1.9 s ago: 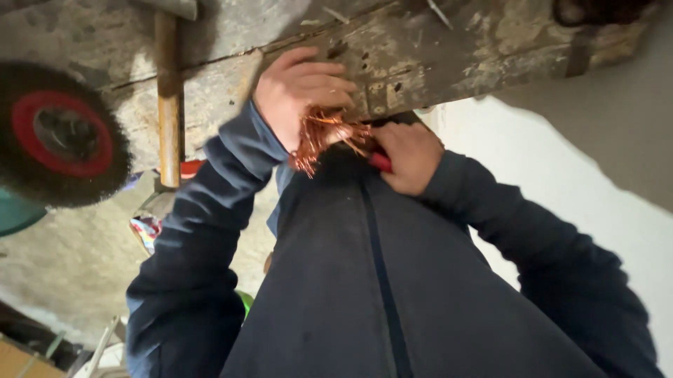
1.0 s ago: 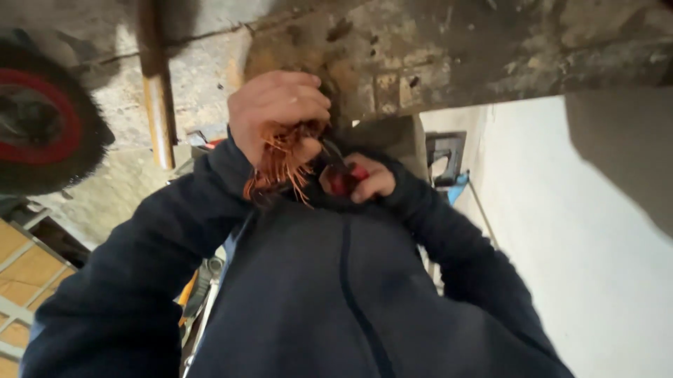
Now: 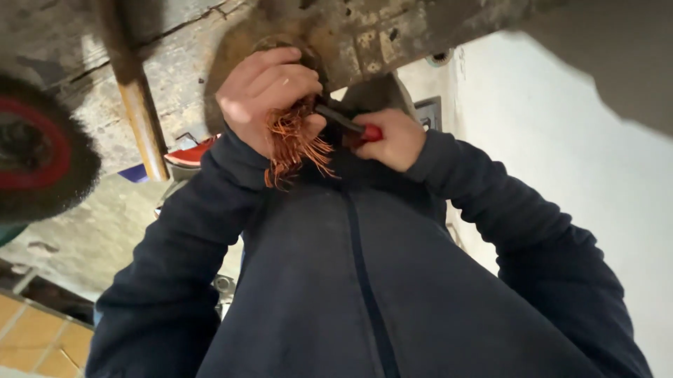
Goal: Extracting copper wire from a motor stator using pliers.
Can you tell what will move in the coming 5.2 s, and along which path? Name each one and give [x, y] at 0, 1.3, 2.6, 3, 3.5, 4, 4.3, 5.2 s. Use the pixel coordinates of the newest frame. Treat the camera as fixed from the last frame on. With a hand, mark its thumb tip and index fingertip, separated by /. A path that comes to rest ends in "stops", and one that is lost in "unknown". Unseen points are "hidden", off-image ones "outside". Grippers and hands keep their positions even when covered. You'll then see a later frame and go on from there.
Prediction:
red-handled pliers: [352, 126] [379, 136] [389, 111] [399, 115] [401, 124] [390, 126] [399, 120] [395, 48]
motor stator with frayed copper wire: [296, 118] [324, 117] [329, 95] [337, 88] [338, 94] [339, 102] [343, 106] [327, 88]
left hand: [332, 111]/[316, 86] [354, 105]/[339, 96] [351, 72]/[334, 62] [362, 67]/[344, 51] [361, 70]/[353, 37] [366, 86]/[356, 50] [364, 90]/[360, 55] [357, 88]/[324, 21]
right hand: [361, 156]/[353, 132] [404, 147]/[382, 115] [393, 133]/[395, 106] [415, 141]/[394, 135] [403, 146]/[393, 129] [413, 143]/[380, 139] [430, 138]/[392, 143] [440, 75]/[433, 53]

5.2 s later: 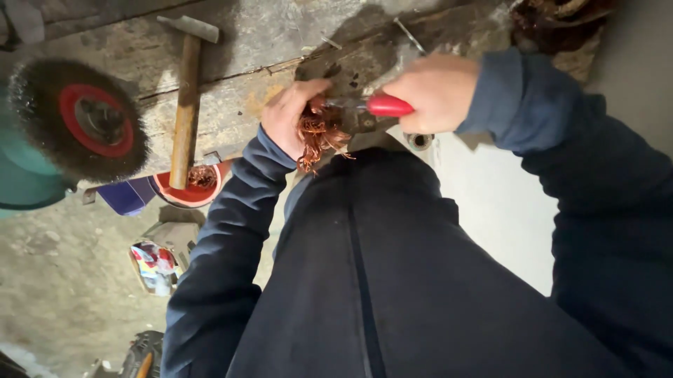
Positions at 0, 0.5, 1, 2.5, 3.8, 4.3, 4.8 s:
red-handled pliers: [373, 105] [407, 169] [406, 169] [396, 152] [380, 110] [367, 128] [361, 127]
motor stator with frayed copper wire: [321, 126] [319, 127] [312, 127] [319, 104] [318, 104] [312, 113] [315, 103]
left hand: [343, 129]/[323, 79] [312, 116]/[344, 85] [337, 99]/[339, 88] [324, 46]/[329, 32] [331, 57]/[331, 45] [331, 81]/[333, 71] [333, 71]/[320, 39]
right hand: [405, 127]/[402, 112] [419, 198]/[399, 158] [414, 197]/[399, 161] [402, 170]/[403, 131] [392, 114]/[386, 70] [382, 139]/[379, 104] [372, 143]/[380, 103]

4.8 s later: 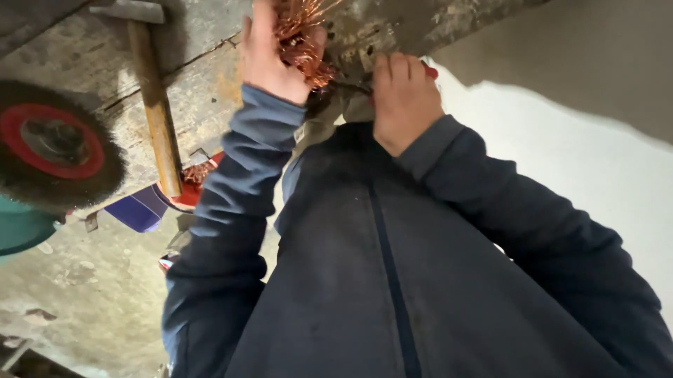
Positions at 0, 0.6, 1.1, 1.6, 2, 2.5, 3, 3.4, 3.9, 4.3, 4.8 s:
red-handled pliers: [366, 89] [364, 78] [356, 94] [357, 126] [366, 106] [388, 106] [403, 112] [389, 86] [372, 93] [381, 98] [379, 102]
motor stator with frayed copper wire: [310, 73] [308, 90] [300, 93] [311, 76] [321, 67] [308, 75] [295, 90] [300, 84] [303, 92] [302, 89] [307, 85]
left hand: [321, 31]/outside [311, 40]/[310, 23] [319, 48]/[317, 23] [324, 41]/[317, 7] [327, 44]/[331, 9] [313, 85]/[281, 28] [320, 118]/[249, 55] [322, 119]/[263, 52] [322, 119]/[267, 54] [323, 117]/[268, 52] [325, 116]/[273, 49]
right hand: [382, 105]/[381, 56] [382, 90]/[383, 60] [380, 112]/[376, 85] [368, 143]/[340, 128] [381, 129]/[363, 116] [410, 132]/[378, 110] [406, 134]/[398, 103] [403, 114]/[395, 71] [401, 121]/[392, 65] [398, 124]/[390, 76] [393, 129]/[379, 82]

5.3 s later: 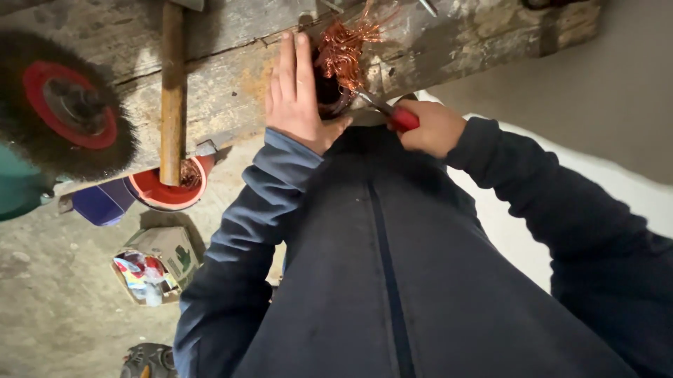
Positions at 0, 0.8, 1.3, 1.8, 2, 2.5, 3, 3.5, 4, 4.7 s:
red-handled pliers: [391, 112] [387, 122] [398, 78] [415, 108] [437, 123] [432, 111] [454, 91] [444, 94] [442, 105] [431, 42]
motor stator with frayed copper wire: [335, 82] [328, 77] [331, 70] [325, 68] [341, 56] [359, 59] [365, 63] [348, 66] [369, 67] [356, 58]
left hand: [348, 117]/[300, 36] [345, 110]/[300, 60] [330, 107]/[310, 54] [344, 115]/[281, 31] [357, 90]/outside [342, 10]/outside [348, 79]/[313, 32] [356, 97]/[310, 16] [382, 67]/[375, 14] [373, 109]/[316, 28]
right hand: [403, 141]/[395, 125] [404, 149]/[386, 138] [423, 101]/[387, 107] [438, 132]/[394, 109] [460, 142]/[415, 112] [458, 139]/[422, 109] [475, 121]/[444, 99] [460, 123]/[434, 102] [447, 134]/[431, 107] [421, 56]/[440, 1]

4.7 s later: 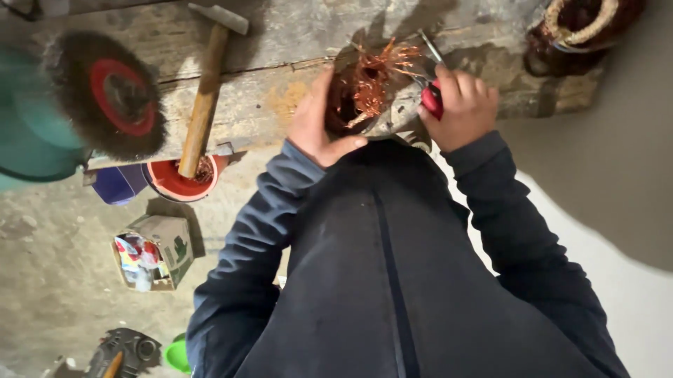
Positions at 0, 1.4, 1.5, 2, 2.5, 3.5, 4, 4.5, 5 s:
red-handled pliers: [429, 97] [440, 85] [440, 85] [440, 85] [440, 85] [440, 85] [425, 84] [437, 96] [416, 132]
motor stator with frayed copper wire: [360, 99] [369, 120] [372, 120] [363, 107] [365, 97] [363, 113] [333, 114] [347, 109] [356, 118]
left hand: [366, 144]/[330, 67] [366, 142]/[342, 83] [358, 145]/[341, 94] [357, 160]/[349, 143] [356, 138]/[344, 124] [346, 104]/[349, 83] [333, 102]/[352, 76] [377, 132]/[334, 78] [350, 126]/[346, 102]
right hand: [417, 107]/[440, 67] [369, 164]/[393, 97] [378, 163]/[403, 94] [365, 146]/[369, 113] [366, 129]/[391, 67] [353, 153]/[345, 129] [419, 109]/[445, 70] [445, 99]/[441, 79] [425, 157]/[420, 127]

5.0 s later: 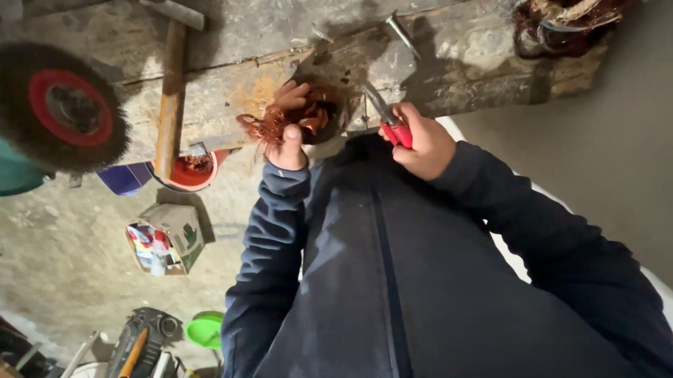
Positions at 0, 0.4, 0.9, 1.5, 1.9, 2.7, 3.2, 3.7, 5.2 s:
red-handled pliers: [390, 122] [376, 143] [347, 149] [343, 140] [337, 149] [364, 140] [368, 146] [353, 154] [325, 123]
motor stator with frayed copper wire: [309, 116] [305, 114] [297, 110] [297, 111] [292, 119] [310, 101] [309, 105] [308, 104] [288, 89]
left hand: [298, 126]/[300, 99] [299, 134]/[301, 104] [299, 133]/[312, 84] [300, 130]/[307, 88] [302, 139]/[309, 98] [324, 121]/[326, 81] [316, 129]/[324, 86] [316, 129]/[323, 87] [287, 109]/[285, 73]
right hand: [396, 149]/[388, 118] [387, 166]/[390, 124] [354, 175]/[372, 143] [342, 170]/[361, 135] [338, 173]/[358, 144] [364, 158]/[371, 140] [380, 165]/[369, 136] [364, 171]/[357, 142] [323, 157]/[343, 135]

